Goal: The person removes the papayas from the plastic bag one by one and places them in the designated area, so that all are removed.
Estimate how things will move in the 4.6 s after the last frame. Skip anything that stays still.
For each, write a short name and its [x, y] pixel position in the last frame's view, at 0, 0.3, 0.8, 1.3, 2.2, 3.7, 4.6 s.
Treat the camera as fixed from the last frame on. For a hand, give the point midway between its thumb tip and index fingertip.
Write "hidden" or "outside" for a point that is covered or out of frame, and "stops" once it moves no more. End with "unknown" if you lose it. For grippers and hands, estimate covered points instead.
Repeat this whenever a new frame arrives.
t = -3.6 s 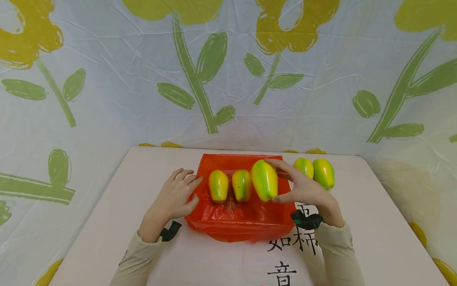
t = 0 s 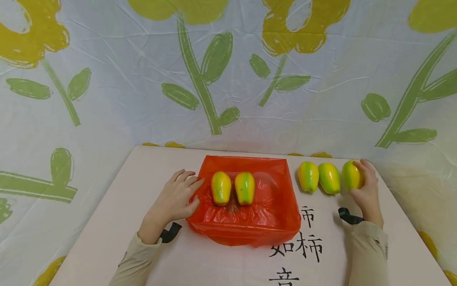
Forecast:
right hand: [357, 177] [354, 178] [354, 180] [356, 179] [363, 169] [319, 154] [263, 152]

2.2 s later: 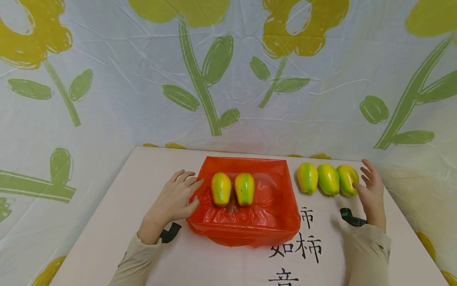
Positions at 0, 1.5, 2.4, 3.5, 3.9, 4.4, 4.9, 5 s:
right hand: [362, 170] [319, 155] [263, 153] [241, 186] [240, 191] stops

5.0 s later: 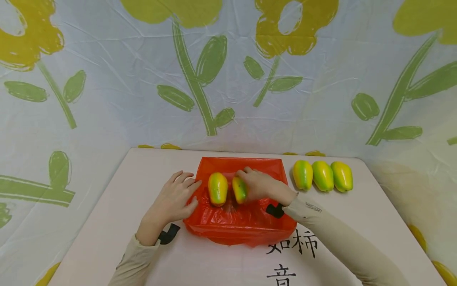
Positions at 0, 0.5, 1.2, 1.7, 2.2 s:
yellow-green papaya with an orange patch: [241, 188] [245, 180] [254, 178] [268, 181] [296, 182]
right hand: [239, 191] [245, 182] [256, 181] [273, 185] [303, 187]

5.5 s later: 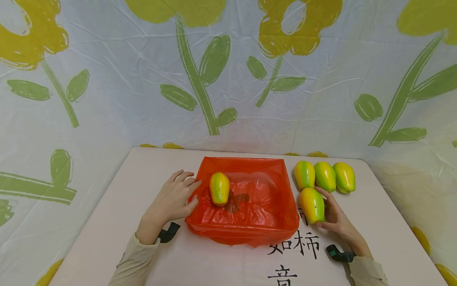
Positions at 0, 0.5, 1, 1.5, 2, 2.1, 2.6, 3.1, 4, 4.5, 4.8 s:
right hand: [318, 207] [317, 208] [319, 207] [318, 207] [318, 207] [318, 207] [318, 206] [319, 202] [324, 197] [318, 184] [307, 175]

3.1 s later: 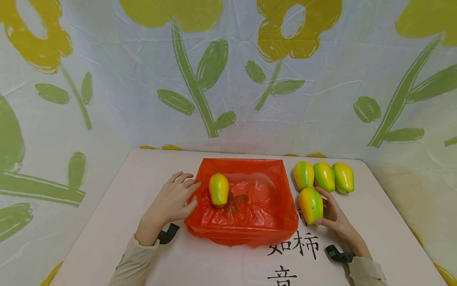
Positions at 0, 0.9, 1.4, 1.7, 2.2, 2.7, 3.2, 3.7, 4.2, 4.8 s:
right hand: [319, 204] [324, 200] [318, 189] [307, 180] [273, 170] [237, 173] [218, 183] [214, 192] stops

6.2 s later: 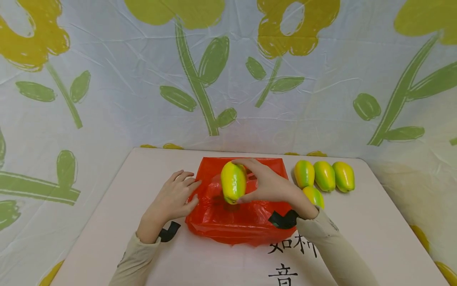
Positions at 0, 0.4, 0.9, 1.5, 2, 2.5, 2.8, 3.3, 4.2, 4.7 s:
yellow-green papaya: [233, 182] [246, 183] [278, 181] [320, 176] [340, 183] [342, 193] [341, 198] [338, 204] [336, 207] [335, 208]
right hand: [235, 182] [251, 183] [288, 181] [331, 180] [352, 188] [354, 198] [354, 202] [350, 207] [347, 208] [346, 208]

